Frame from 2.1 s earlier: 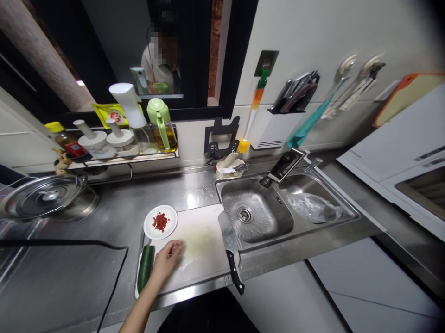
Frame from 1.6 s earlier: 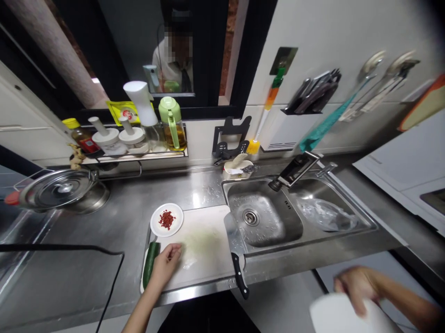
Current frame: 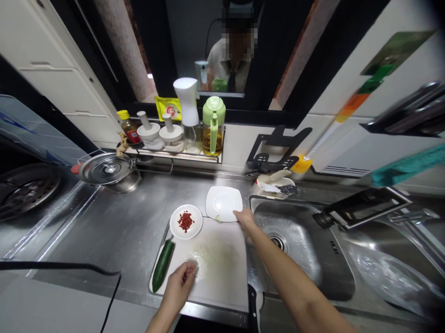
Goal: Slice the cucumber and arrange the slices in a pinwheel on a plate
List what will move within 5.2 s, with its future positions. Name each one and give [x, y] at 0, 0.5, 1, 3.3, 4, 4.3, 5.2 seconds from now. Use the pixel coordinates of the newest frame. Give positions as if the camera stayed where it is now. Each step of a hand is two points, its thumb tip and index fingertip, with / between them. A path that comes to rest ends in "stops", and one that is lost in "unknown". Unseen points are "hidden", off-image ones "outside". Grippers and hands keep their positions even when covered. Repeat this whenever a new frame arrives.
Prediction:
dark green cucumber: [163, 265] [163, 265] [163, 265] [168, 249] [165, 254] [173, 260] [216, 270]
black-handled kitchen knife: [254, 278] [254, 278] [254, 278] [254, 278] [254, 278] [254, 278] [232, 270]
left hand: [196, 269]/[196, 271] [192, 272]/[193, 273] [187, 273]/[189, 274] [172, 252]/[171, 249] [172, 256]/[165, 245] [176, 264]/[175, 248] [216, 274]/[221, 257]
right hand: [233, 211]/[237, 210] [234, 213]/[243, 207] [224, 232]/[215, 223] unknown

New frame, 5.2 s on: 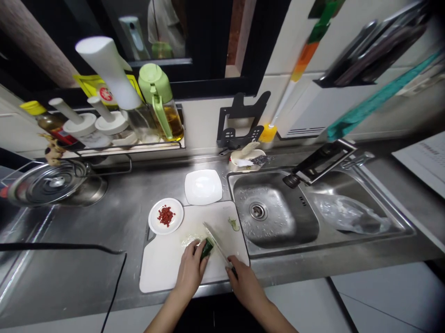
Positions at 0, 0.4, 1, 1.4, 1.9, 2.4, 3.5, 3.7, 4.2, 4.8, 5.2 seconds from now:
black-handled kitchen knife: [218, 247] [215, 242] [213, 238] [212, 249] [214, 253] [213, 252] [211, 245] [211, 245] [207, 241] [204, 239] [211, 244]
right hand: [229, 266]/[225, 260] [229, 261]/[223, 253] [230, 257]/[218, 245] [237, 273]/[223, 260] [239, 277]/[225, 264] [240, 273]/[225, 265] [233, 267]/[222, 262] [231, 267]/[221, 261] [225, 261]/[218, 257] [220, 256]/[214, 251] [234, 267]/[221, 257]

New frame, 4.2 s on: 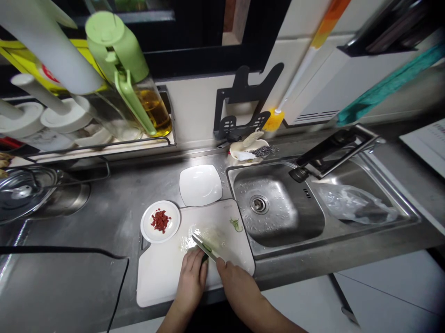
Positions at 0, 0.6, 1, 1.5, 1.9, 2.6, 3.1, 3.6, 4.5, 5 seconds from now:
black-handled kitchen knife: [209, 249] [205, 245] [213, 252] [217, 260] [217, 260] [213, 254] [209, 250] [205, 246] [213, 257] [234, 278]
right hand: [229, 270]/[221, 266] [223, 263]/[216, 257] [239, 277]/[225, 264] [248, 288]/[230, 275] [247, 286]/[230, 275] [238, 279]/[225, 268] [231, 273]/[221, 267] [225, 265]/[217, 259] [241, 284]/[226, 271] [275, 320]/[249, 301]

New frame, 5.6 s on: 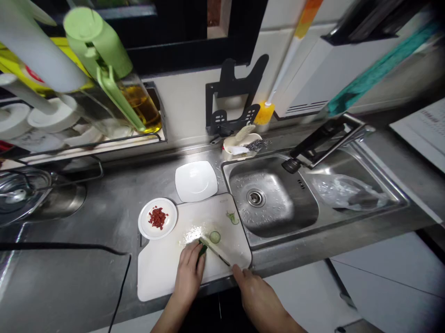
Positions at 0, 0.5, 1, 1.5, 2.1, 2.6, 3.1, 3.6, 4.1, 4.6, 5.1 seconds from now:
black-handled kitchen knife: [220, 253] [214, 253] [213, 252] [211, 249] [207, 244] [203, 241] [205, 237] [214, 252] [214, 253] [211, 249] [207, 245]
right hand: [254, 284]/[235, 271] [244, 278]/[227, 268] [242, 275]/[227, 267] [236, 271]/[224, 265] [230, 265]/[220, 260] [224, 258]/[216, 254] [227, 259]/[217, 249] [242, 277]/[226, 265] [241, 277]/[226, 268] [237, 273]/[223, 264] [231, 266]/[221, 261]

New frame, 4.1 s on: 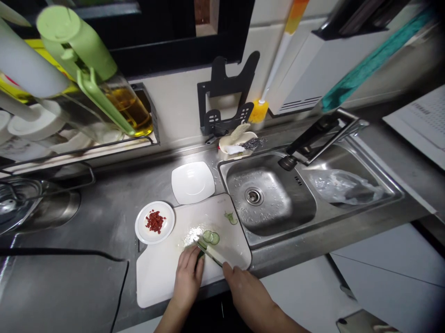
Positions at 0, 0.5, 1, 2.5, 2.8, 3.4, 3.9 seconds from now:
black-handled kitchen knife: [213, 254] [210, 250] [206, 247] [212, 251] [213, 256] [212, 255] [209, 252]
right hand: [241, 278]/[226, 269] [236, 274]/[223, 265] [230, 267]/[220, 262] [241, 277]/[225, 265] [242, 279]/[227, 272] [241, 278]/[225, 269] [235, 273]/[222, 268]

